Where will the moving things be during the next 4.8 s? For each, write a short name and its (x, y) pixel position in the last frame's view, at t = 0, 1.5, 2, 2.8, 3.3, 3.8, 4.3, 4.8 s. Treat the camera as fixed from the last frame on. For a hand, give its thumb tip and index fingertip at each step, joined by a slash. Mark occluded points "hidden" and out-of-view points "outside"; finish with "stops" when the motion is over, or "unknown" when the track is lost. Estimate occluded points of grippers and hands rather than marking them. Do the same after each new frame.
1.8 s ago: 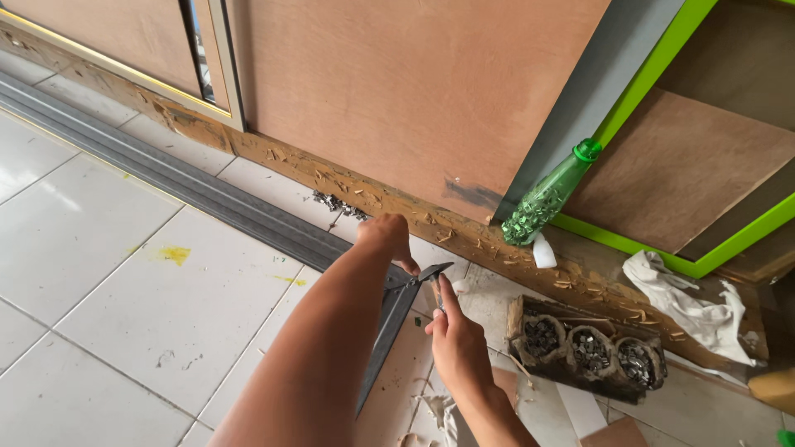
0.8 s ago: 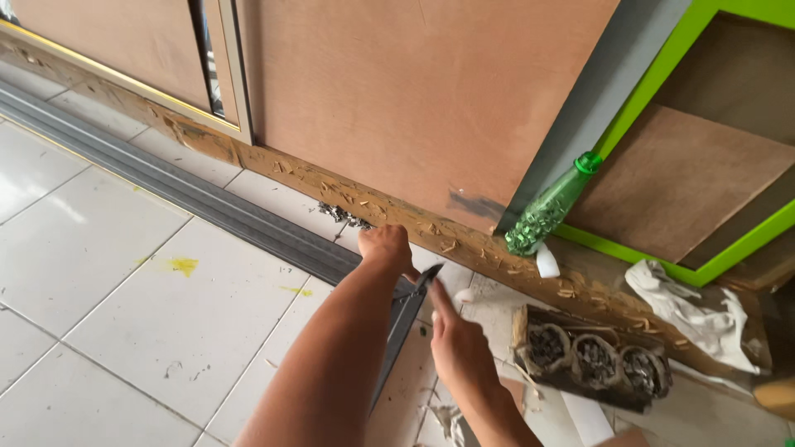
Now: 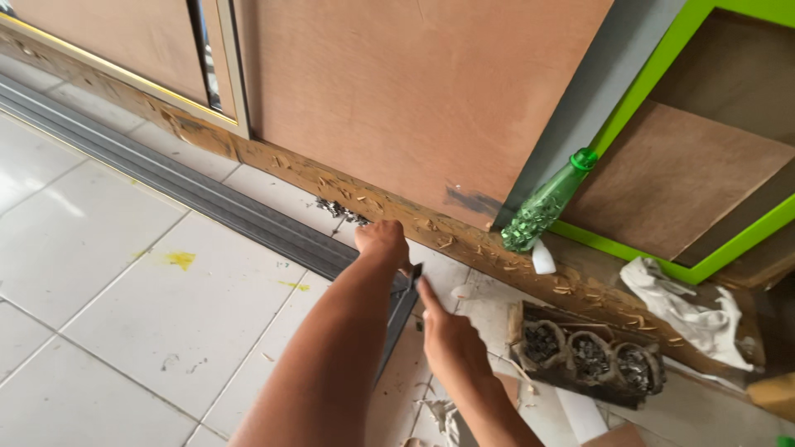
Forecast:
small hammer with wooden handle: (424, 293) (444, 386) stops
narrow wooden strip: hidden hidden outside outside (322, 316) (338, 309) (351, 308) (348, 310)
left hand: (412, 275)/(392, 244) (308, 387)/(286, 398) outside outside (310, 332)/(310, 329) (329, 315)/(329, 309) (349, 315)/(349, 305) (352, 296)/(340, 288)
right hand: (429, 312)/(422, 277) (317, 403)/(318, 401) outside outside (390, 303)/(401, 305) (381, 320)/(406, 339) (382, 322)/(407, 342) (400, 305)/(410, 327)

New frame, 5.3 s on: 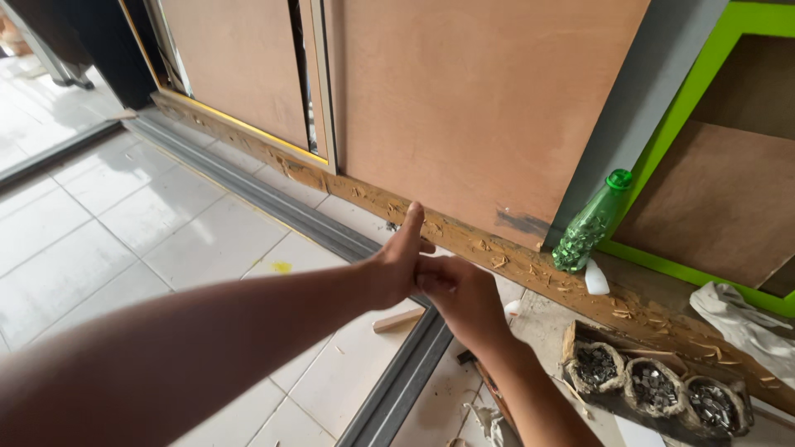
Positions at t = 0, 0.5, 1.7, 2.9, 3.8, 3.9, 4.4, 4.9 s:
small hammer with wooden handle: (488, 385) hidden hidden (490, 376) (447, 311) stops
left hand: (426, 198)/(433, 234) (384, 268)/(422, 300) (420, 325)/(409, 289) (433, 354)/(419, 318) (436, 339)/(426, 319) stops
right hand: (422, 276)/(414, 267) (421, 339)/(417, 340) (434, 303)/(436, 278) (472, 385)/(489, 373) (448, 323)/(435, 290) (449, 318)/(441, 284) (448, 312)/(435, 285) (449, 321)/(437, 295)

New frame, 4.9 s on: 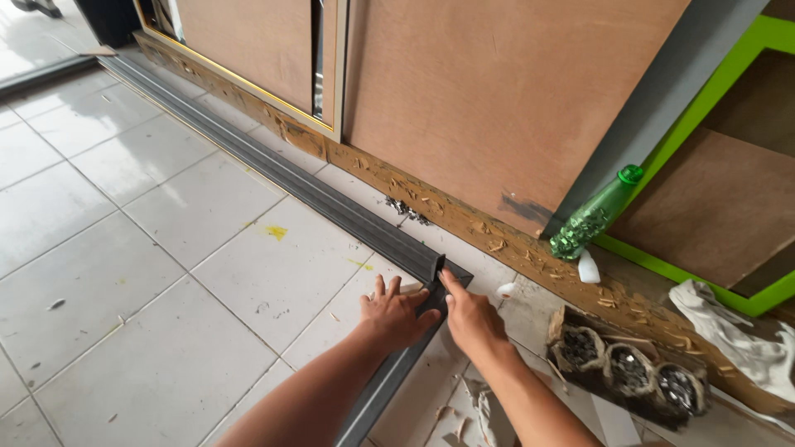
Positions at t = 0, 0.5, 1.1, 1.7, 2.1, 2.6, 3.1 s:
small hammer with wooden handle: (448, 287) (443, 290) (485, 329) (498, 377) stops
left hand: (439, 311)/(429, 293) (440, 313)/(430, 296) (435, 337)/(427, 320) (426, 422)/(402, 400) outside outside outside
right hand: (452, 298)/(441, 272) (447, 299)/(435, 268) (473, 315)/(483, 347) (431, 412)/(432, 408) outside outside outside

